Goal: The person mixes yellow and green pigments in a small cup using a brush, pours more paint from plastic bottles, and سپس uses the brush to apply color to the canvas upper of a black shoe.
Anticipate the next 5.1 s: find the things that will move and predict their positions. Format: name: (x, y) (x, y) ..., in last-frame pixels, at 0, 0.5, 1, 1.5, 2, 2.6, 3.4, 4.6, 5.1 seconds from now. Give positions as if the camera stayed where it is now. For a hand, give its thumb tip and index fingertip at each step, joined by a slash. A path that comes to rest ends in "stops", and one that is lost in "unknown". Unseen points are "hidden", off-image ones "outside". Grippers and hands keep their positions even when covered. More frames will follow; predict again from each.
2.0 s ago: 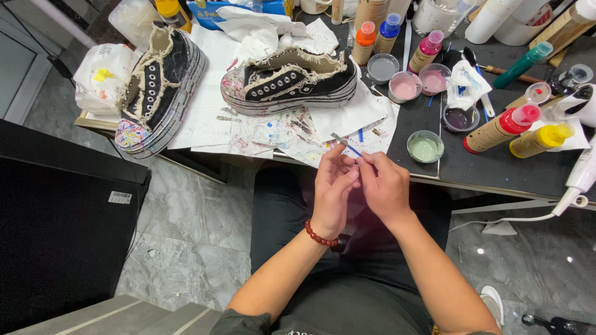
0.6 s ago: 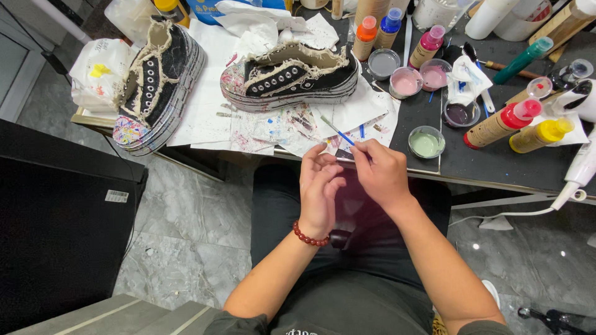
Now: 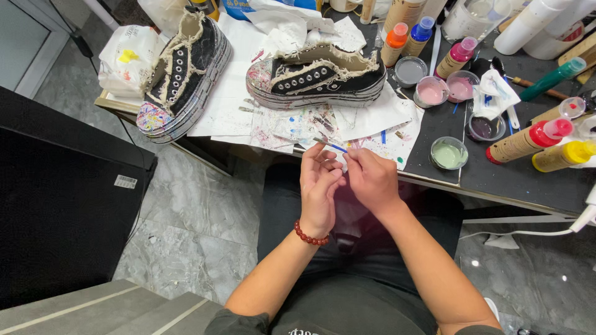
blue-handled paintbrush: (341, 149) (378, 165) (487, 146) (479, 142) (493, 142) (325, 151) (307, 131) (317, 151) (362, 153)
left hand: (333, 174)/(325, 147) (337, 180)/(333, 154) (348, 196)/(349, 192) (345, 198)/(347, 193) (350, 200)/(351, 194) (317, 173)/(311, 141) (310, 180)/(302, 156) (305, 174)/(294, 143) (359, 169)/(351, 138)
right hand: (347, 154)/(350, 154) (384, 174)/(386, 169) (515, 152)/(512, 151) (503, 150)/(506, 154) (524, 154)/(520, 148) (335, 156)/(335, 152) (314, 138)/(316, 138) (325, 161)/(327, 157) (367, 161)/(369, 158)

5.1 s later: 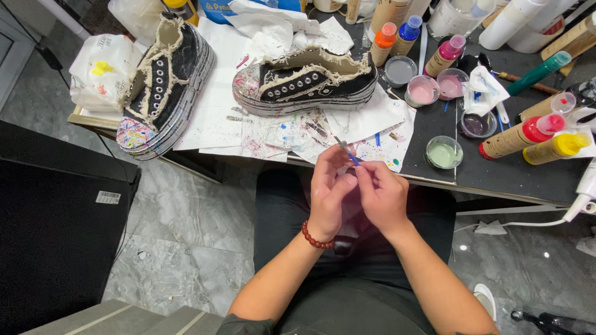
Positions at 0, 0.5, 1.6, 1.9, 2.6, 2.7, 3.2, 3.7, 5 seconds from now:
blue-handled paintbrush: (355, 160) (374, 162) (461, 147) (458, 145) (378, 160) (372, 157) (365, 144) (351, 150) (455, 185)
left hand: (353, 178)/(344, 146) (341, 191)/(335, 177) (329, 199)/(329, 196) (328, 199)/(329, 196) (378, 186)/(367, 149) (377, 177)/(366, 143) (363, 177)/(350, 148) (349, 167)/(340, 135) (362, 205)/(363, 203)
right hand: (360, 168)/(361, 165) (378, 171)/(376, 172) (483, 153)/(485, 154) (479, 152)/(481, 156) (382, 171)/(384, 165) (373, 167)/(375, 162) (366, 156)/(368, 155) (354, 159)/(358, 155) (457, 199)/(461, 198)

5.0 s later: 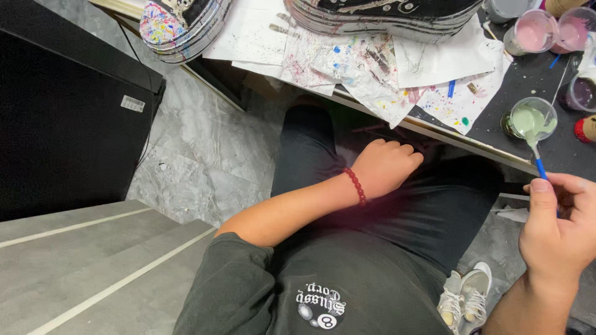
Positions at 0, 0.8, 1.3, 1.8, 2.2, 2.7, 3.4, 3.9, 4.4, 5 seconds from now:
blue-handled paintbrush: (541, 169) outside outside (437, 97) (435, 96) (440, 86) (410, 100) (401, 95) (414, 137) (473, 180)
black frayed canvas shoe: (382, 13) (382, 13) (382, 13) (382, 13) (382, 13) (382, 13) (382, 13) (382, 13) (382, 13) outside
left hand: (407, 167)/(409, 165) (390, 206)/(380, 199) (391, 210)/(383, 201) (441, 109)/(446, 74) (434, 110)/(440, 80) (457, 120)/(453, 96) (417, 115)/(416, 78) (413, 147)/(409, 121) (401, 139)/(401, 117) outside
right hand: (538, 187)/(543, 187) outside outside (431, 113)/(436, 108) (429, 112)/(432, 106) (435, 113)/(428, 102) (409, 118)/(406, 110) (400, 112)/(399, 105) (410, 149)/(409, 141) (465, 192)/(463, 182)

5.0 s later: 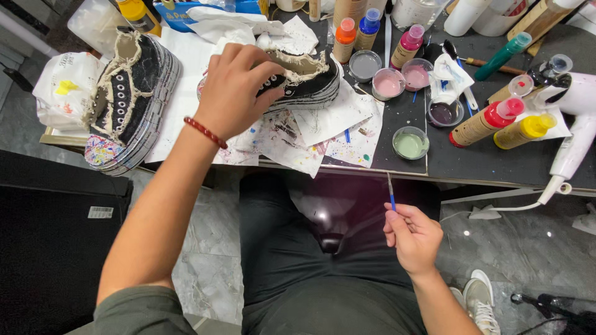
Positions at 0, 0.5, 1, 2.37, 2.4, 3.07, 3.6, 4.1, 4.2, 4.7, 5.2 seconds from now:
blue-handled paintbrush: (392, 202) (376, 220) (376, 220) (399, 222) (402, 222) (467, 205) (486, 197) (370, 183) (348, 183) (328, 206) (335, 215)
black frayed canvas shoe: (277, 84) (269, 39) (260, 59) (249, 78) (250, 78) (268, 90) (283, 75) (273, 87) stops
yellow paint bottle: (521, 132) (521, 132) (521, 132) (521, 132) (521, 132) (521, 132) (521, 132) (521, 132) (521, 132) (500, 157) (503, 170)
left hand: (277, 91)/(276, 76) (248, 16)/(246, 14) (248, 32)/(244, 32) (244, 43)/(243, 34) (245, 43)/(244, 34) (274, 61)/(271, 54) (286, 76)/(281, 67) (387, 182)/(401, 183) (363, 181)/(378, 189) (341, 204)/(353, 215) (349, 212)/(360, 224)
right hand: (389, 213)/(386, 206) (377, 232)/(371, 224) (376, 231)/(370, 223) (397, 235)/(393, 224) (399, 234)/(395, 223) (466, 216)/(466, 203) (482, 204)/(485, 193) (438, 197)/(462, 180) (526, 156)/(574, 141) (507, 147)/(512, 141) (545, 160)/(507, 162)

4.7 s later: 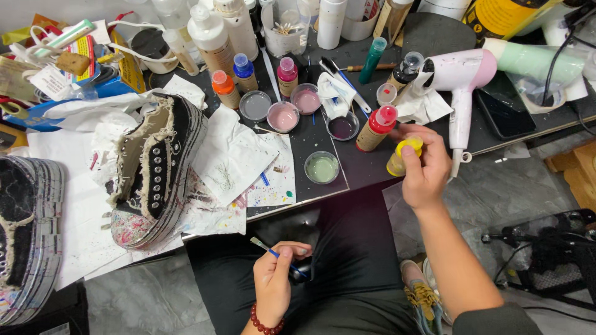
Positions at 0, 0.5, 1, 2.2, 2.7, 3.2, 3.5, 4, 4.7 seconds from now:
blue-handled paintbrush: (276, 255) (286, 260) (287, 263) (293, 273) (294, 273) (299, 262) (307, 258) (300, 260) (257, 297)
yellow paint bottle: (403, 157) (412, 165) (414, 168) (337, 161) (371, 164) (418, 132) (420, 142) stops
paint-speckled white tissue: (233, 155) (233, 155) (233, 155) (233, 155) (233, 155) (233, 155) (233, 155) (233, 155) (223, 167)
left hand: (288, 247)/(304, 252) (298, 253)/(313, 259) (298, 254)/(314, 258) (303, 267)/(319, 270) (306, 266)/(321, 271) (313, 257)/(328, 261) (321, 254)/(336, 259) (312, 254)/(330, 260) (267, 290)/(284, 293)
right hand: (406, 146)/(409, 137) (440, 145)/(415, 153) (391, 169)/(419, 141) (354, 153)/(336, 143) (366, 177)/(375, 139) (405, 139)/(435, 111) (396, 154)/(443, 118) (370, 227)/(415, 220) (261, 191)/(257, 178)

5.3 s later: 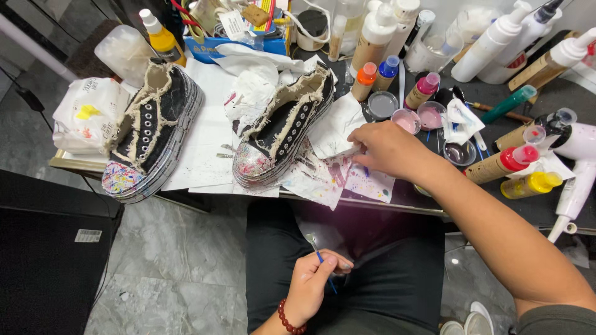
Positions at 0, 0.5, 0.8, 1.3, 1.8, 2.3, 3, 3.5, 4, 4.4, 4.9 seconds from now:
blue-handled paintbrush: (321, 260) (324, 258) (327, 258) (372, 239) (495, 201) (456, 183) (463, 184) (481, 226) (472, 270) (470, 278) (463, 274)
small cup of pale green paint: (432, 173) (432, 173) (432, 173) (432, 173) (432, 173) (426, 173) (426, 177) (429, 209) (422, 244) (416, 254) (411, 256)
paint-speckled white tissue: (335, 127) (333, 125) (334, 121) (350, 134) stops
left hand: (333, 256)/(346, 266) (336, 256)/(349, 266) (340, 256)/(352, 268) (364, 219)/(397, 226) (426, 214)/(417, 176) (417, 199)/(415, 144) (415, 202)/(418, 148) (419, 236)/(410, 179) (411, 270)/(394, 210) (407, 279)/(385, 220) (403, 282)/(377, 220)
right hand: (357, 157)/(354, 144) (359, 152)/(358, 152) (358, 157)/(346, 148) (413, 239)/(423, 233) (494, 195)/(491, 194) (446, 177)/(449, 175) (448, 180)/(452, 179) (464, 216)/(466, 213) (456, 258)/(459, 253) (453, 265)/(459, 259) (444, 266)/(446, 261)

